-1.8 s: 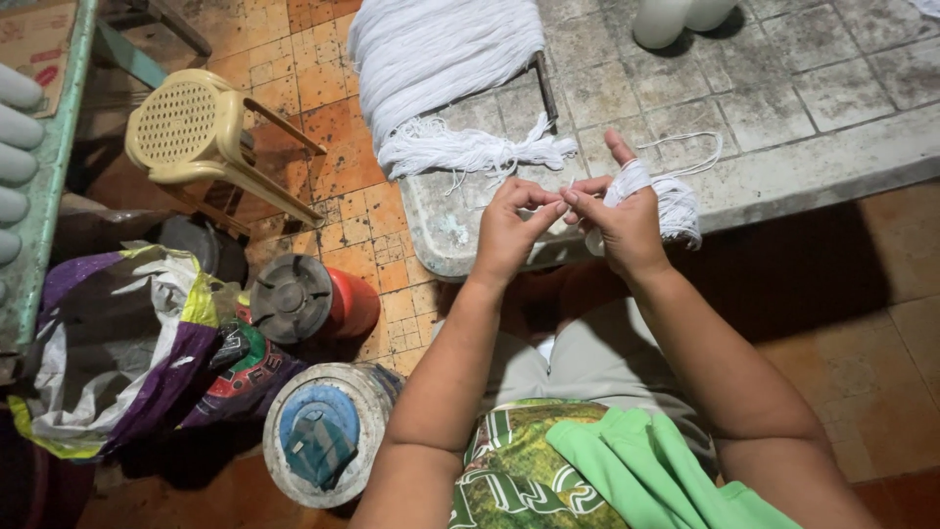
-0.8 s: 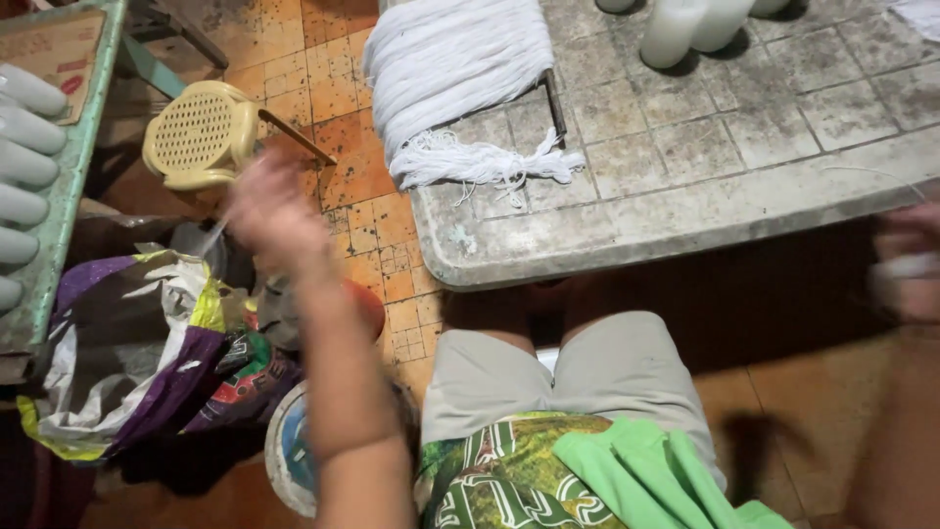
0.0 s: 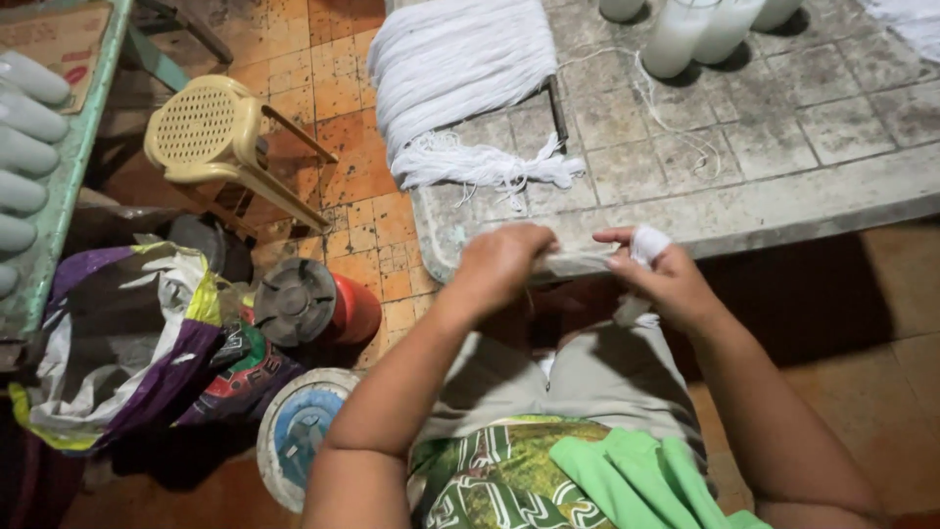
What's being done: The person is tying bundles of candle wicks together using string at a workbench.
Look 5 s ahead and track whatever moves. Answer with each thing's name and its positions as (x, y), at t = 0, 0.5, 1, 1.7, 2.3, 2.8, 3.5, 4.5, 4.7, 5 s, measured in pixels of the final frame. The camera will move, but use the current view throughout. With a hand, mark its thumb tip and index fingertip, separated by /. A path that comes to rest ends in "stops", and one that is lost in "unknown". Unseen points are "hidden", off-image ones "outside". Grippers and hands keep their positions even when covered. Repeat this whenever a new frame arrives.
long folded bundle of white wicks: (643, 264) (694, 239) (697, 248) (720, 249) (672, 287) (590, 276) (615, 254) (649, 260) (738, 263) (728, 225)
single white wick strand: (577, 253) (580, 217) (583, 222) (591, 215) (549, 240) (550, 258) (550, 256) hidden hidden hidden
single white wick strand: (651, 106) (651, 106) (651, 106) (651, 106) (651, 106) (651, 106) (651, 106) (651, 106) (651, 106) (662, 123)
left hand: (558, 249)/(554, 252) (467, 233)/(462, 242) (468, 255)/(463, 250) (468, 228)/(457, 226) (606, 261)/(611, 228) (578, 269)/(578, 257) (564, 260)/(561, 252) (602, 284)/(618, 277) (616, 303)/(630, 300) (599, 297)/(606, 271)
right hand: (611, 263)/(604, 244) (709, 161)/(708, 171) (725, 168)/(731, 176) (756, 174)/(753, 190) (588, 264)/(588, 253) (581, 246)/(571, 264) (582, 245)/(580, 243) (618, 269)/(683, 160) (850, 182)/(871, 146) (699, 181)/(725, 181)

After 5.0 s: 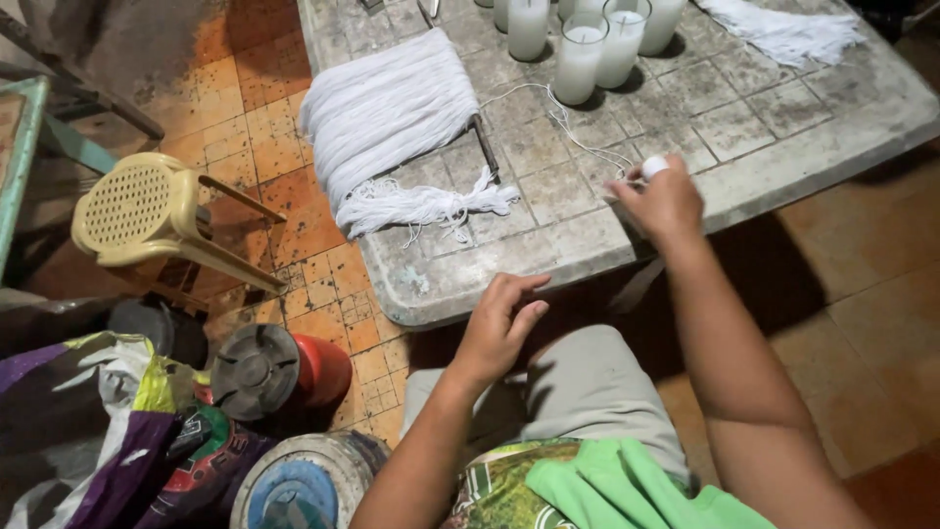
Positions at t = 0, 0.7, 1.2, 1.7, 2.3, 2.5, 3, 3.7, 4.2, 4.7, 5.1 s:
long folded bundle of white wicks: (651, 220) (555, 308) (628, 224) (630, 232) (637, 237) (635, 238) (634, 239) (688, 228) (551, 257) (543, 276) (510, 302)
single white wick strand: (576, 140) (517, 285) (486, 237) (559, 222) (512, 227) (514, 229) (516, 226) (543, 245) (515, 254) (503, 283) (490, 253)
left hand: (545, 304)/(547, 279) (473, 282)/(469, 293) (357, 268)/(352, 280) (520, 227)/(507, 220) (372, 260)/(364, 263) (376, 269)/(375, 266) (410, 263)/(405, 269) (420, 269)/(411, 260) (505, 236)/(511, 222) (507, 260)/(501, 252) (482, 255)/(479, 251)
right hand: (618, 186)/(639, 182) (551, 256)/(546, 251) (595, 187)/(599, 194) (602, 179)/(609, 185) (617, 164)/(626, 172) (615, 163)/(624, 172) (615, 164)/(624, 171) (686, 169)/(705, 140) (518, 259)/(517, 208) (520, 245)/(518, 236) (499, 257)/(515, 238)

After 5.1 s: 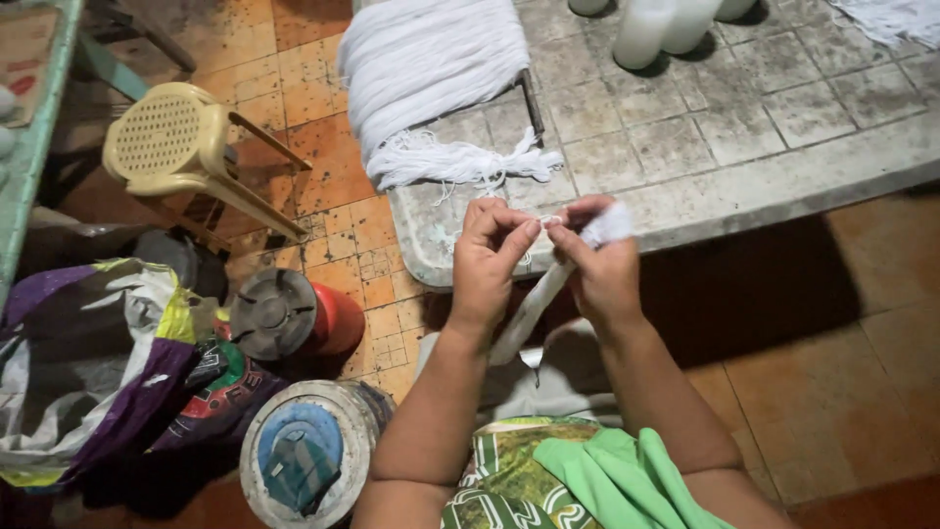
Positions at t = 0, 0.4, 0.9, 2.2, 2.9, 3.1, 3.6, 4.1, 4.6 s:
long folded bundle of white wicks: (555, 279) (613, 258) (577, 267) (564, 173) (572, 164) (550, 166) (691, 218) (733, 233) (678, 240)
single white wick strand: (540, 223) (551, 238) (553, 238) hidden hidden hidden hidden hidden hidden
single white wick strand: hidden hidden hidden hidden hidden hidden (619, 139) (603, 202) (550, 213)
left hand: (536, 225)/(532, 220) (547, 242)/(544, 235) (549, 242)/(546, 239) (512, 170)/(504, 169) (507, 164)/(504, 165) (507, 169)/(505, 165) (493, 164)/(502, 156) (608, 203)/(611, 162) (439, 227)/(440, 241)
right hand: (550, 230)/(569, 211) (555, 238)/(572, 230) (563, 237)/(559, 234) (536, 186)/(534, 177) (535, 185)/(538, 178) (525, 186)/(529, 176) (718, 140)/(733, 131) (626, 206)/(622, 198) (663, 166)/(662, 171)

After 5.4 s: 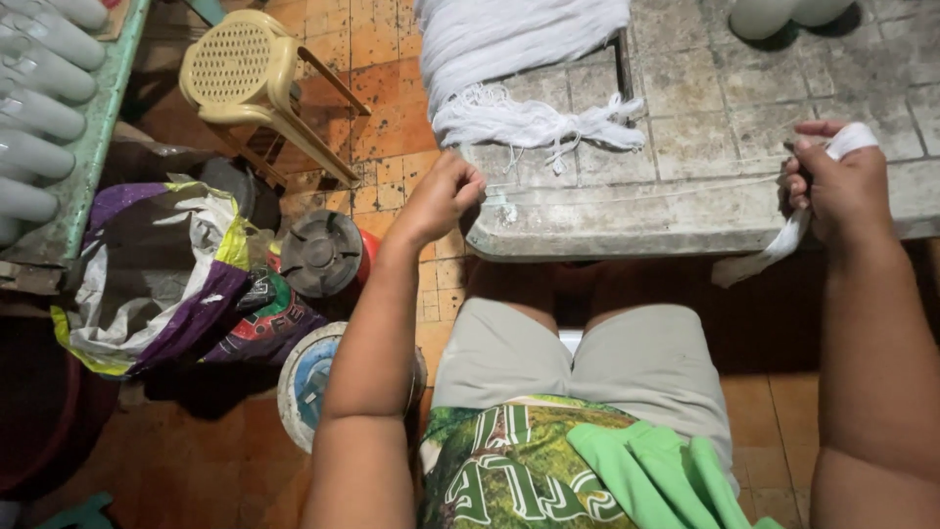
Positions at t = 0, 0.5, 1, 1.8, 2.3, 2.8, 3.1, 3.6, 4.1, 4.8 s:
long folded bundle of white wicks: (793, 228) (790, 229) (832, 212) (658, 248) (664, 234) (690, 236) (681, 237) (764, 207) (697, 177) hidden
single white wick strand: (632, 187) (630, 187) (667, 168) (621, 217) (629, 202) (636, 208) (655, 217) hidden hidden hidden
left hand: (482, 184)/(475, 194) (485, 196)/(471, 204) (491, 205)/(464, 182) (635, 214)/(634, 204) (627, 201)/(624, 190) (630, 211)/(629, 205) (642, 218)/(638, 209) (672, 253)/(689, 252) (603, 128)/(602, 109) (598, 127)/(601, 98)
right hand: (799, 141)/(806, 130) (792, 136)/(798, 126) (863, 120)/(926, 86) (660, 191)/(661, 194) (641, 210)/(643, 210) (642, 214)/(648, 209) (701, 205)/(694, 221) outside/(921, 41) (663, 106)/(665, 87) unknown

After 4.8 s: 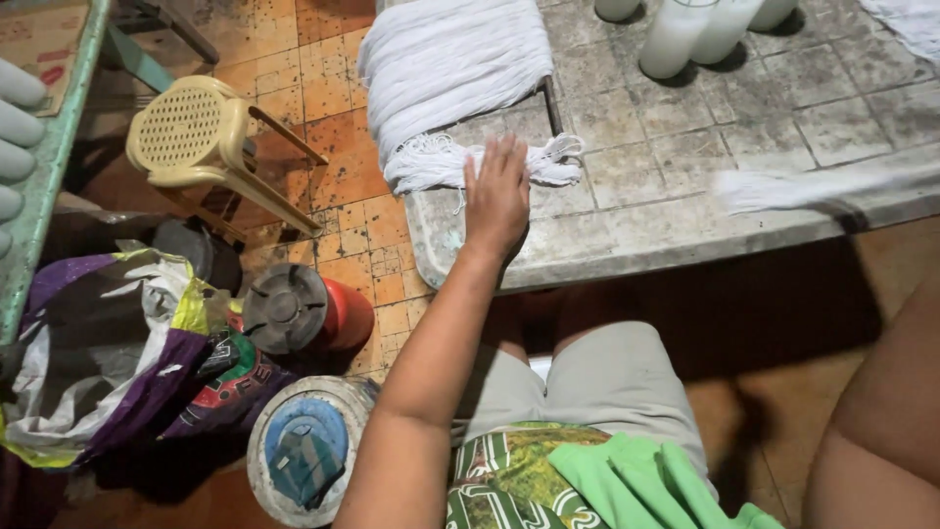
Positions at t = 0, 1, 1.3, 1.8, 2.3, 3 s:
long folded bundle of white wicks: hidden (656, 244) (695, 257) (691, 263) (709, 256) (722, 250)
single white wick strand: hidden (594, 220) (576, 216) (576, 242) (596, 214) (625, 207)
left hand: (531, 173)/(531, 146) (570, 228)/(582, 227) (471, 231)/(468, 251) (485, 220)/(492, 207) (487, 232)/(491, 218) (559, 223)/(551, 220)

